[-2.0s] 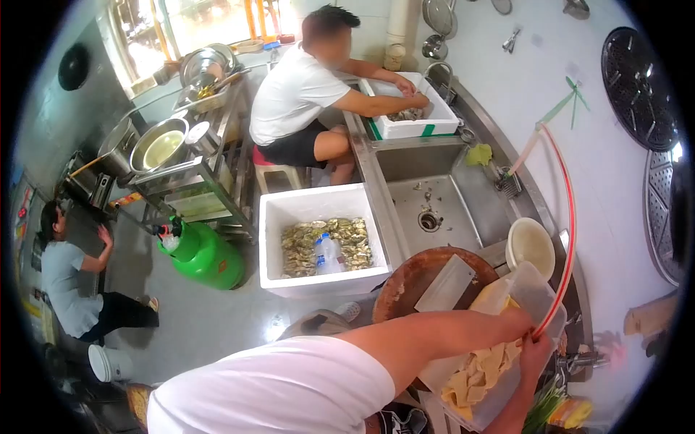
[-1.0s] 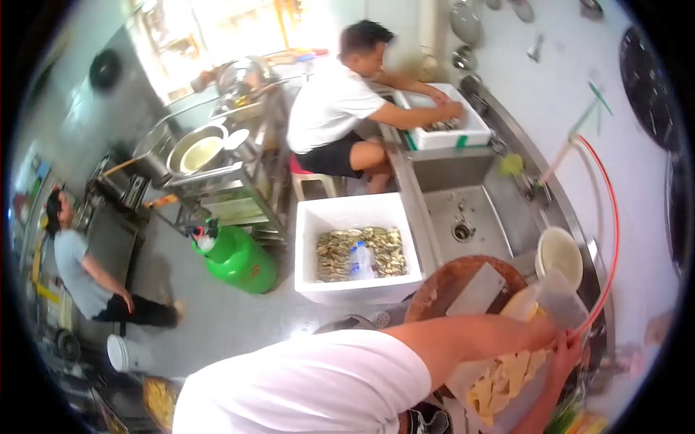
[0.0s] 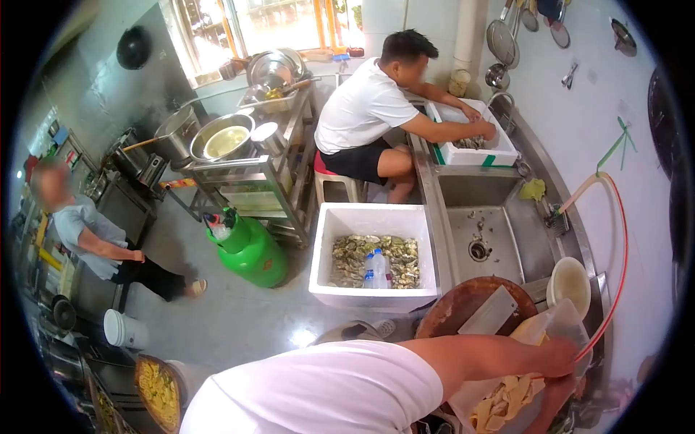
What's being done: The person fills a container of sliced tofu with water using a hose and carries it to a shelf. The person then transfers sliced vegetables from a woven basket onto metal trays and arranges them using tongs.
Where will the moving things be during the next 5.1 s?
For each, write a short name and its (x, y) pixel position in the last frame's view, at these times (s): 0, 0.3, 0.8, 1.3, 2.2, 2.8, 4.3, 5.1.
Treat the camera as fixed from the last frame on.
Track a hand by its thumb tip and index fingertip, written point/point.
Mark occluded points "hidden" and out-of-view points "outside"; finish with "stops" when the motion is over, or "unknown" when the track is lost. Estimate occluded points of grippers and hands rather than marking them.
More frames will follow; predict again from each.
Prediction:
clear plastic container of sliced tofu: (523, 380) (515, 390) (521, 384) (521, 384) (521, 384) (521, 386) (530, 364) (530, 364)
red-striped water hose: (624, 228) (620, 249) (627, 271) (626, 286) (634, 288) (633, 274) (615, 244) (611, 205)
left hand: (567, 365)/(564, 363) (565, 358)/(558, 357) (581, 349)/(574, 349) (590, 345)/(579, 351) (603, 345)/(597, 348) (584, 329)/(584, 328) (576, 349)/(565, 358) (571, 353)/(567, 356)
right hand: (558, 367)/(565, 361) (552, 363)/(554, 360) (600, 381)/(596, 375) (596, 398)/(594, 391) (587, 391)/(585, 394) (582, 376)/(570, 383) (508, 376)/(526, 369) (494, 397)/(512, 373)

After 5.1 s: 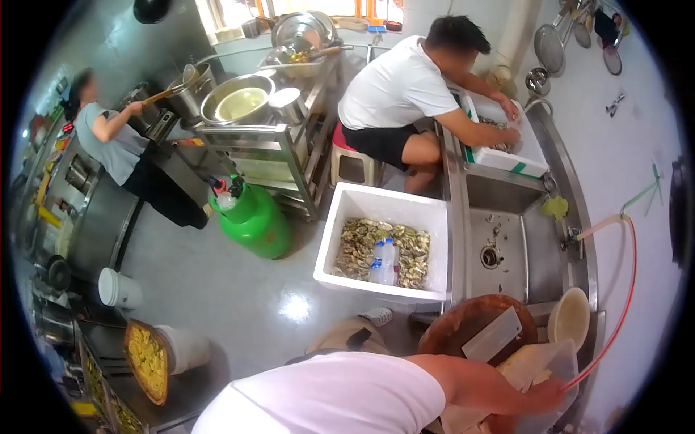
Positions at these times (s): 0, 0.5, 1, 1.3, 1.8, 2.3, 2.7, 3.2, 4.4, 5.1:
red-striped water hose: (634, 260) (636, 270) (636, 274) (635, 273) (622, 304) (611, 351) (603, 375) (609, 364) (630, 291) (626, 306)
left hand: (561, 394)/(556, 395) (560, 404)/(562, 401) (556, 402)/(556, 403) (557, 397)/(553, 403) (551, 396)/(540, 400) (564, 404)/(553, 408) (555, 414)/(542, 419) (561, 406)/(549, 409) (561, 399)/(550, 404) (547, 408)/(537, 411)
right hand: (479, 416)/(501, 395) (493, 408)/(509, 393) (498, 410)/(509, 400) (502, 409)/(510, 402) (519, 415)/(518, 415) (542, 415)/(542, 412) (519, 421)/(518, 416) (504, 405)/(516, 404) (486, 425)/(502, 404) (479, 416)/(490, 405)

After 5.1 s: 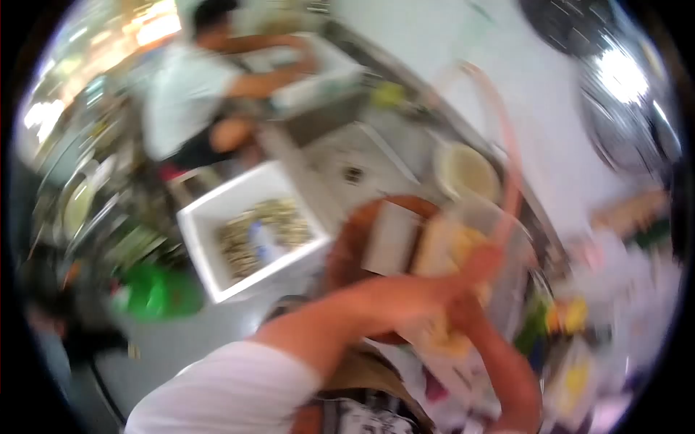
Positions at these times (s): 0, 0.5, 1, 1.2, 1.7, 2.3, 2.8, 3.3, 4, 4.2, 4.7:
red-striped water hose: (506, 130) (525, 161) (520, 160) (519, 164) (516, 179) (517, 173) (516, 178) (490, 159) (495, 142) (500, 150) (514, 164)
left hand: (497, 266)/(489, 274) (503, 251)/(496, 259) (501, 249)/(494, 260) (501, 250)/(495, 259) (501, 248)/(493, 256) (500, 245)/(494, 252) (502, 243)/(494, 251) (494, 232)/(489, 240) (493, 233)/(487, 243) (496, 236)/(491, 247) (498, 243)/(493, 252)
right hand: (441, 311)/(443, 296) (449, 296)/(447, 293) (471, 298)/(467, 291) (479, 286)/(476, 283) (510, 274)/(505, 277) (440, 294)/(457, 276) (422, 308)/(439, 268) (453, 308)/(460, 286) (456, 252)/(461, 246) (449, 270)/(451, 263) (437, 262)/(440, 244)

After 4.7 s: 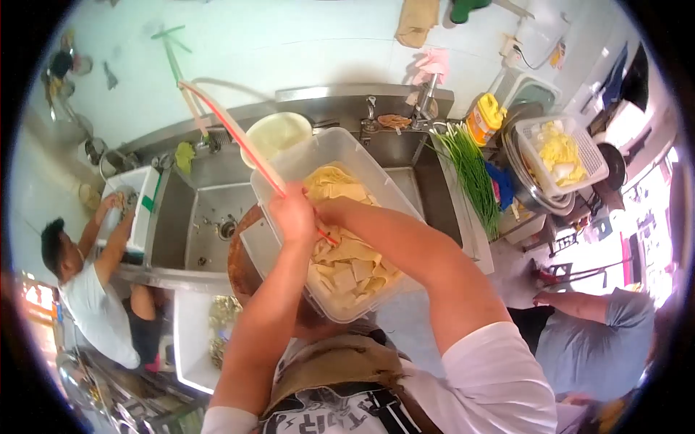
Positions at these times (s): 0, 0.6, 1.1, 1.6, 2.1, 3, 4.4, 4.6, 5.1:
red-striped water hose: (230, 126) (244, 109) (327, 94) (279, 110) (276, 129) (236, 135) (231, 147) (226, 155) (232, 163)
left hand: (297, 182)/(303, 191) (297, 177)/(310, 184) (348, 214)/(347, 215) (349, 235)/(348, 230) (323, 184)/(327, 185) (292, 185)/(296, 191) (353, 235)/(359, 212) (352, 242)/(359, 216) (340, 240)/(348, 223)
right hand: (309, 230)/(299, 215) (322, 236)/(329, 227) (350, 187)/(368, 184) (329, 194)/(347, 187) (365, 260)/(377, 253) (355, 264)/(355, 261) (345, 231)/(334, 223) (344, 236)/(336, 230) (338, 233)/(330, 226)

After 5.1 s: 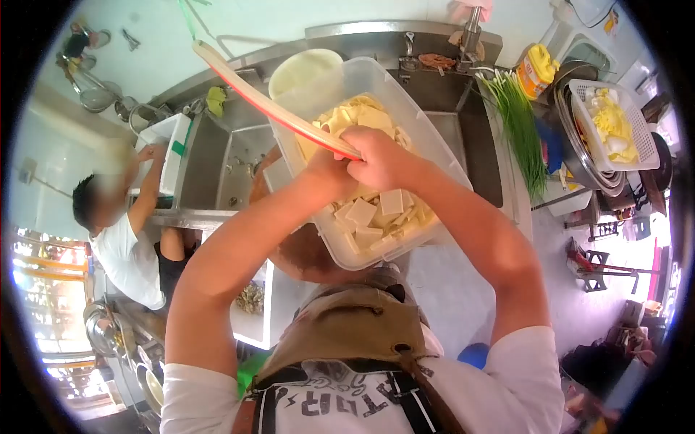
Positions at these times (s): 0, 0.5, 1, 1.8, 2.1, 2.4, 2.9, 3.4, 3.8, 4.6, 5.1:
clear plastic container of sliced tofu: (369, 165) (369, 165) (369, 165) (369, 165) (369, 165) (369, 165) (376, 165) (361, 160) (377, 164) (292, 341) outside
red-striped water hose: (261, 102) (264, 99) (293, 60) (340, 26) (329, 29) (256, 9) stops
left hand: (359, 176)/(371, 158) (354, 174)/(369, 164) (273, 125)/(279, 115) (232, 79)/(236, 83) (223, 79)/(228, 81) (245, 77)/(249, 74) (301, 84)/(305, 97) (306, 75)/(324, 74) (315, 85)/(318, 83) (225, 410)/(232, 409) outside
right hand: (352, 165)/(343, 157) (354, 166)/(344, 161) (346, 137)/(357, 142) (432, 88)/(445, 95) (411, 104)/(419, 105) (438, 68)/(444, 79) (464, 200)/(472, 202) (416, 238)/(412, 244) (436, 219)/(436, 226) (363, 256)/(370, 229) (225, 425)/(231, 426)

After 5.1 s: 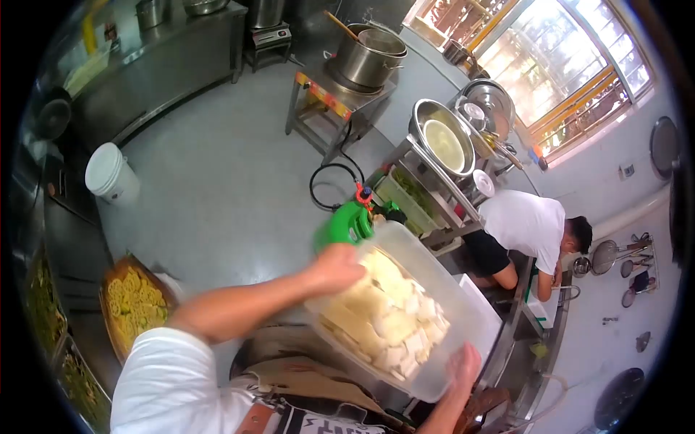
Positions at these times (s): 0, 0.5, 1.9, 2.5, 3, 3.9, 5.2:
clear plastic container of sliced tofu: (393, 310) (307, 171) (367, 139) (378, 141) (379, 146) (398, 138) (407, 146)
left hand: (358, 273)/(354, 271) (253, 142)/(254, 142) (341, 133)/(340, 133) (360, 136)/(358, 135) (364, 132)/(363, 129) (383, 124)/(381, 122) (399, 124)/(397, 123)
right hand: (467, 343)/(466, 353) (374, 155)/(375, 159) (407, 117)/(407, 120) (415, 126)/(416, 128) (419, 141)/(422, 144) (415, 134)/(412, 123) (399, 141)/(396, 141)

